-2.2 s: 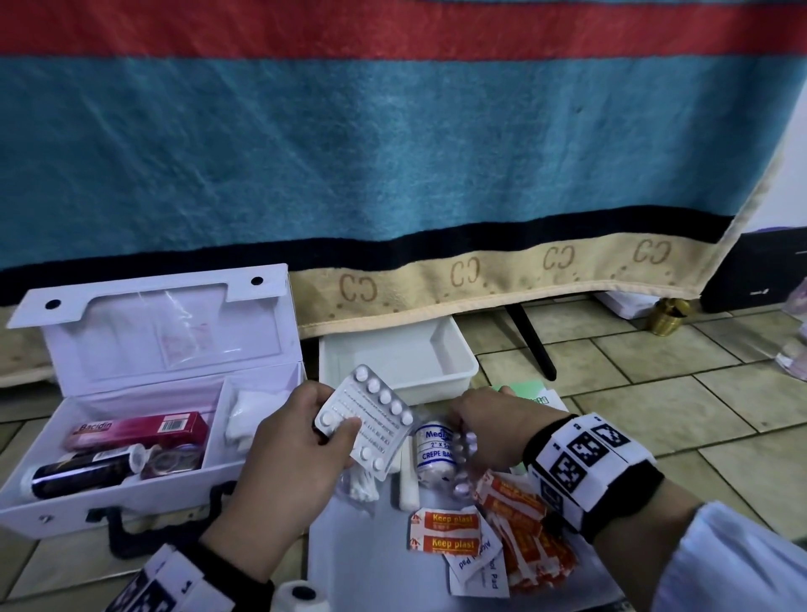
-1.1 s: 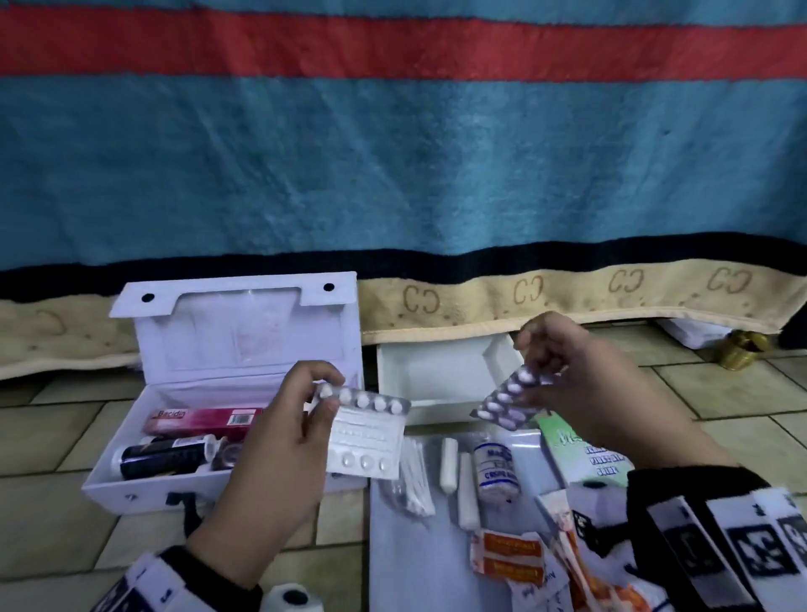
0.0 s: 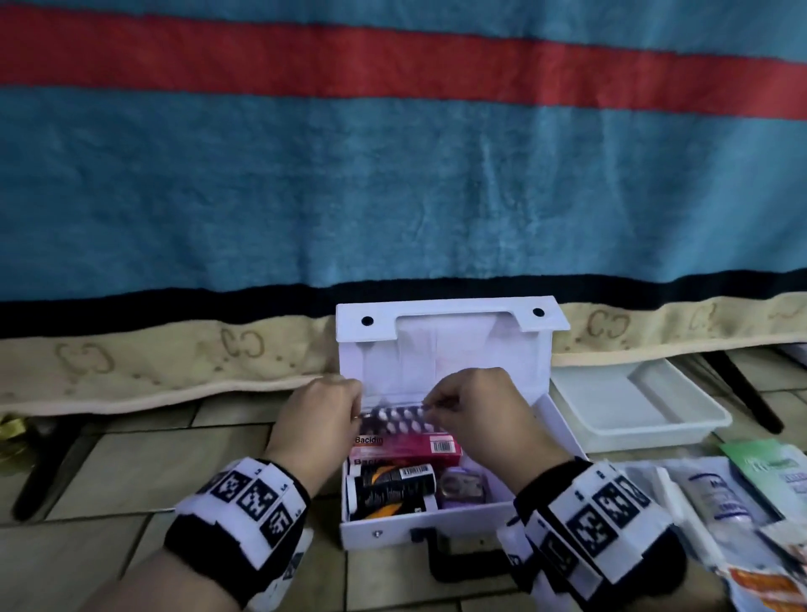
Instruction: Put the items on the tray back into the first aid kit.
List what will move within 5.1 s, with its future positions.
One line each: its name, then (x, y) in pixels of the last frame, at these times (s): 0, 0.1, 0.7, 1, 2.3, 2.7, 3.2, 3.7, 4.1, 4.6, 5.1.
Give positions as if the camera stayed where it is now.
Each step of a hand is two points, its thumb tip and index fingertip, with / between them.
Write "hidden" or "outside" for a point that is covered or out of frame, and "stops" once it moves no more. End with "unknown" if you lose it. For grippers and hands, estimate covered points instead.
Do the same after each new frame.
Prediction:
silver pill blister pack: (397, 420) (387, 419) stops
crepe bandage roll with blue label: (715, 501) (715, 501) (715, 501) (715, 501) (715, 501) (715, 501) (715, 501) (715, 501) (721, 509) (743, 465) (527, 472)
left hand: (361, 410)/(356, 414) (363, 409)/(356, 411) (355, 411)/(364, 411) (358, 420)/(369, 394) (394, 488)/(399, 447) (392, 481)/(393, 443) (484, 489)/(474, 473) (640, 517)/(624, 489) (636, 504)/(651, 480) (509, 517)/(524, 519) (503, 503)/(511, 504)
right hand: (426, 410)/(421, 407) (419, 412)/(409, 414) (413, 411)/(393, 415) (425, 420)/(405, 416) (441, 439)/(411, 408) (447, 438)/(428, 404) (675, 521)/(664, 500) outside/(806, 553) (735, 511)/(692, 462) (758, 486)/(768, 475) (570, 470)/(522, 447)

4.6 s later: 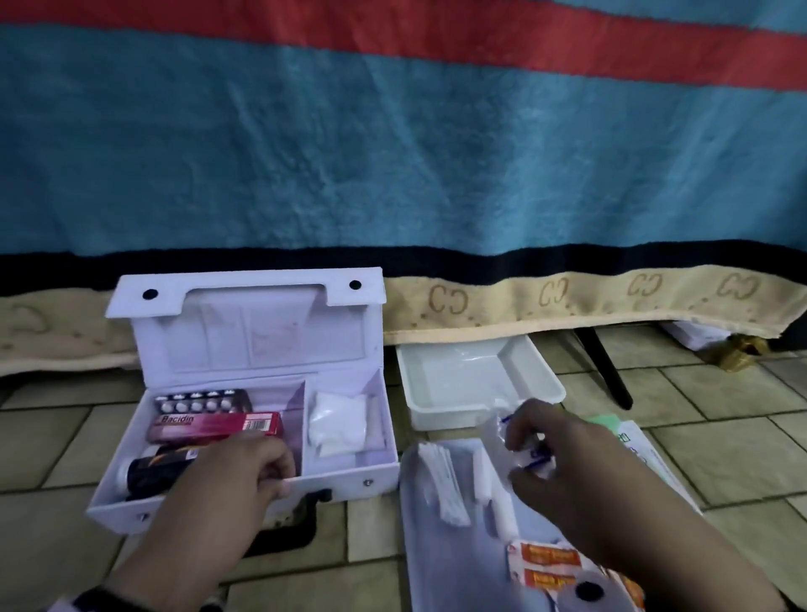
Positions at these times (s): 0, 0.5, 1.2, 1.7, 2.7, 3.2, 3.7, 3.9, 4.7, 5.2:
crepe bandage roll with blue label: (525, 444) (335, 454) (341, 455) stops
bag of cotton swabs: (443, 482) (443, 482) (443, 482) (418, 467) (366, 435) (338, 419) (338, 419) (338, 419) (335, 406) (331, 402)
long white gauze roll: (503, 509) (503, 509) (503, 509) (503, 509) (503, 509) (503, 509) (498, 519) (480, 434) (340, 439) (340, 439)
short white gauze roll: (482, 476) (482, 476) (482, 476) (482, 476) (482, 476) (482, 476) (482, 476) (482, 476) (463, 476) (452, 477)
left hand: (290, 501)/(283, 504) (292, 487)/(282, 488) (293, 489)/(284, 488) (294, 488)/(288, 484) (290, 486)/(286, 487) (292, 483)/(283, 483) stops
right hand: (514, 466)/(511, 455) (359, 452)/(319, 429) (346, 496)/(331, 482) (412, 514)/(417, 470) (321, 413)/(319, 397) (429, 375)/(422, 375) (491, 478)/(490, 479) (470, 413)/(477, 417) (362, 392)/(360, 382) (466, 464)/(463, 465)

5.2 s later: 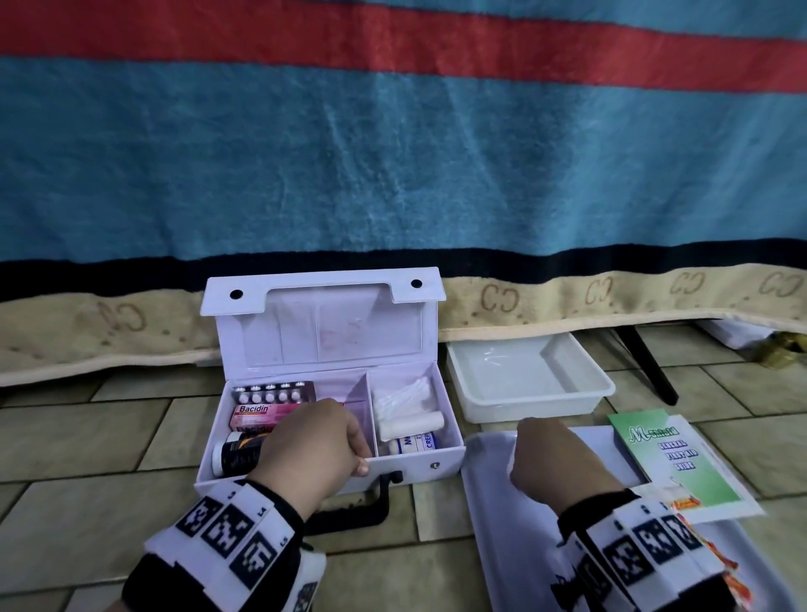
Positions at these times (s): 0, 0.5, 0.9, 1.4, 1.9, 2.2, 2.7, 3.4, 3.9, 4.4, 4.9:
short white gauze roll: (513, 464) (461, 445) (413, 428) (389, 442) (386, 442) (385, 437) (385, 441) (389, 434) (394, 433) stops
green first aid guide booklet: (673, 457) (673, 457) (673, 457) (673, 457) (673, 457) (673, 457) (673, 457) (673, 457) (673, 457) (708, 453) (747, 349)
white printed checklist card: (735, 507) (735, 507) (735, 507) (735, 507) (735, 507) (735, 507) (735, 507) (735, 507) (729, 507) (725, 507) (652, 365)
left hand: (369, 464)/(369, 463) (371, 463)/(370, 462) (371, 461)/(370, 464) (369, 464)/(368, 463) (369, 464)/(368, 463) (364, 458)/(366, 462) (369, 463)/(367, 464) (363, 464)/(365, 466) (495, 444)/(480, 427) (602, 471)/(597, 415) (567, 404)/(555, 385)
right hand: (526, 452)/(527, 452) (533, 457)/(530, 460) (424, 424)/(409, 407) (405, 426)/(388, 423) (408, 425)/(395, 420) (411, 423)/(394, 410) (409, 423)/(398, 412) (414, 426)/(394, 411) (636, 437)/(637, 422) (701, 468)/(723, 460) (735, 374)/(728, 376)

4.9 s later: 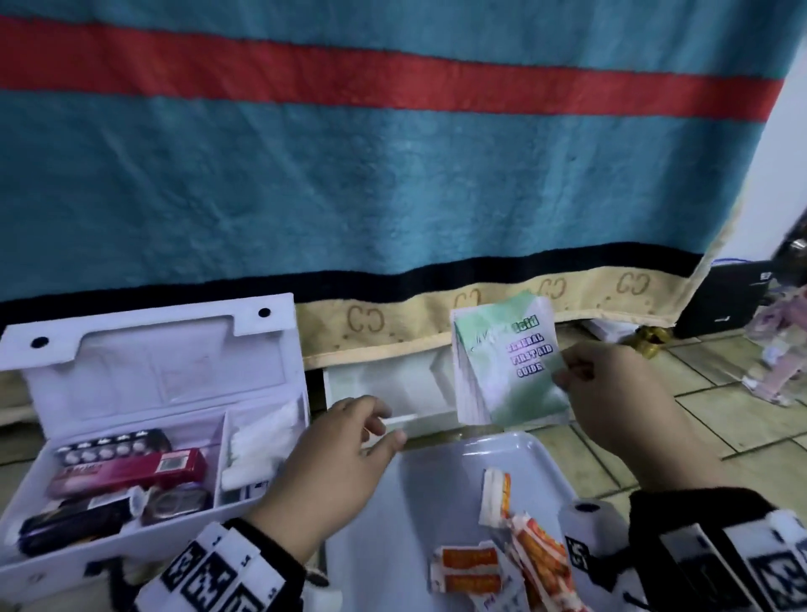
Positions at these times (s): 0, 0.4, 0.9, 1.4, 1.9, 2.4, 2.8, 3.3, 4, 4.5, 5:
green first aid guide booklet: (514, 360) (255, 382) (75, 340) (63, 255) (80, 361) (108, 375) (127, 382) stops
white printed checklist card: (469, 379) (182, 417) outside outside outside (20, 446) (18, 430) (66, 366) (180, 279) (203, 352) (225, 360)
white first aid kit lid: (158, 362) (158, 362) (188, 336) (157, 339) (147, 342) (148, 344) (132, 344) (125, 342) (159, 344) (172, 348) (183, 350)
left hand: (404, 425)/(398, 406) (195, 425)/(211, 404) (29, 395)/outside (21, 408)/outside (15, 427)/outside (24, 431)/outside (31, 413)/(6, 428) (31, 375)/(33, 362) (26, 386)/(57, 336) (22, 385)/(61, 338) (18, 385)/(61, 334)
right hand: (559, 376)/(550, 379) (352, 381)/(339, 395) (175, 338)/(160, 346) (159, 271)/(141, 274) (146, 343)/(133, 347) (147, 340)/(120, 350) (130, 325)/(117, 319) (121, 368)/(111, 353) (223, 258)/(210, 263) (209, 314)/(202, 316) (230, 325)/(228, 324)

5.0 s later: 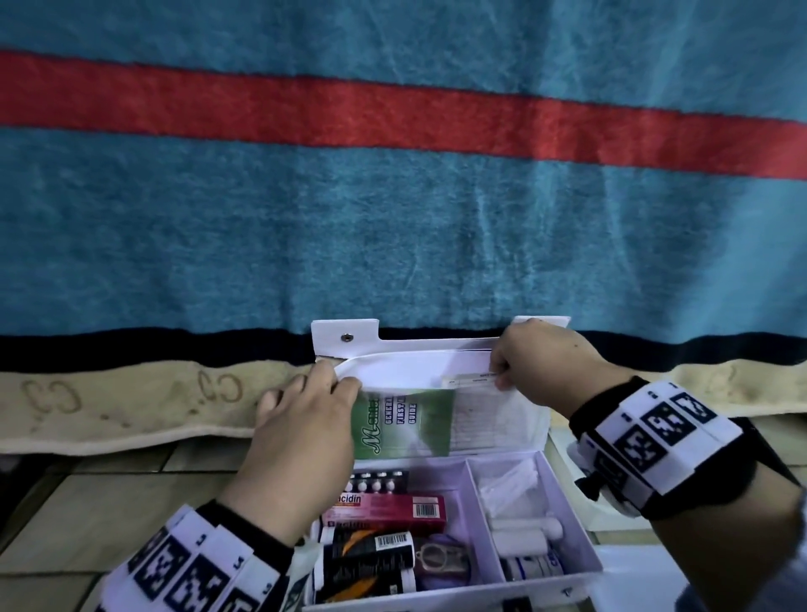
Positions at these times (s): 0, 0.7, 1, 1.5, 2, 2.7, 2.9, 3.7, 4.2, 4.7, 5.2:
orange adhesive plaster pair: hidden hidden outside outside outside outside (684, 560) (442, 394) (448, 407) (440, 425) (439, 428)
white first aid kit lid: (439, 391) (419, 399) (419, 399) (419, 399) (419, 399) (419, 399) (419, 399) (440, 401) (442, 403) (443, 410) (443, 410)
left hand: (340, 414)/(365, 366) (403, 417)/(413, 362) (605, 566)/(607, 543) (570, 566)/(607, 590) (567, 572)/(607, 589) (491, 603)/(513, 571) outside (411, 591)/(402, 601) stops
right hand: (500, 375)/(492, 373) (666, 400)/(637, 401) outside outside outside outside (642, 543)/(660, 552) (439, 369)/(440, 378) (431, 376)/(427, 389) (428, 403)/(425, 407) (428, 397)/(426, 406)

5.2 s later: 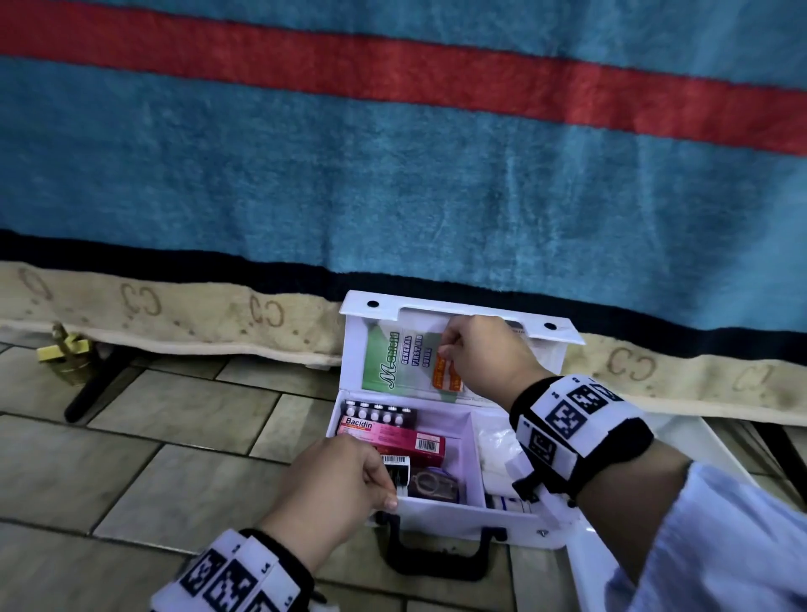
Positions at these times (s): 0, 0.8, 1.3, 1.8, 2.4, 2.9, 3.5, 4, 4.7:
orange adhesive plaster pair: hidden hidden hidden hidden (600, 466) (510, 313) (476, 347) (479, 366) (488, 367)
left hand: (402, 497)/(390, 502) (396, 509)/(394, 508) (393, 511)/(400, 514) (394, 511)/(399, 515) (401, 506)/(401, 508) stops
right hand: (442, 346)/(439, 353) (612, 423)/(614, 417) (683, 585)/(664, 552) (691, 574)/(684, 574) (594, 486)/(595, 487) (518, 318)/(497, 309) (470, 326)/(473, 342) (488, 339)/(469, 349) (538, 358)/(532, 349)

